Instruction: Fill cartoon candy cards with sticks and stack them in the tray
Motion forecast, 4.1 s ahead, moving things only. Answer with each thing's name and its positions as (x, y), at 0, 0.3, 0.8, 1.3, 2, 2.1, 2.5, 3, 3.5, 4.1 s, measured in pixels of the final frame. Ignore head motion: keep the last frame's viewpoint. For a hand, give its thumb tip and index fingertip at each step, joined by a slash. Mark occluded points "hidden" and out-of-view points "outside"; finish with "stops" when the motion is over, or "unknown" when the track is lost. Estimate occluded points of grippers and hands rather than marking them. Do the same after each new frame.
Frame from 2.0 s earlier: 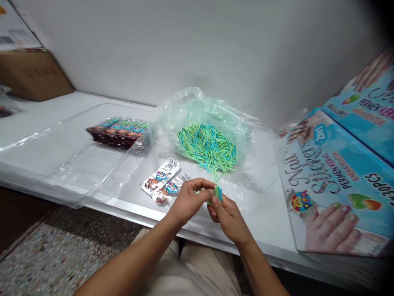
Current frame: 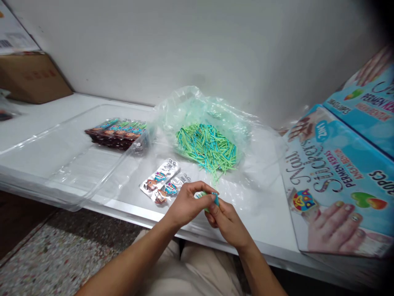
bunch of green and blue sticks: (215, 201) (214, 201) (215, 195) (215, 185) (210, 190) (210, 192) (205, 199) (197, 193) (188, 187) (191, 184)
cartoon candy card packet: (171, 190) (171, 190) (181, 183) (190, 196) (188, 194) (188, 195) (190, 200) (192, 201) (186, 195) (188, 187)
left hand: (215, 197)/(216, 197) (212, 190)/(212, 194) (192, 185)/(189, 177) (184, 192)/(186, 197) (198, 196)/(194, 202) (198, 196)/(195, 201) (195, 199)/(198, 200) (205, 206)/(204, 209) (197, 189)/(200, 191) (195, 190)/(194, 189)
right hand: (208, 201)/(210, 215) (206, 202)/(207, 213) (210, 199)/(208, 208) (210, 190)/(209, 196) (208, 196)/(210, 205) (208, 198)/(212, 207) (207, 207)/(213, 212) (181, 209)/(182, 177) (202, 183)/(196, 181) (206, 176)/(202, 173)

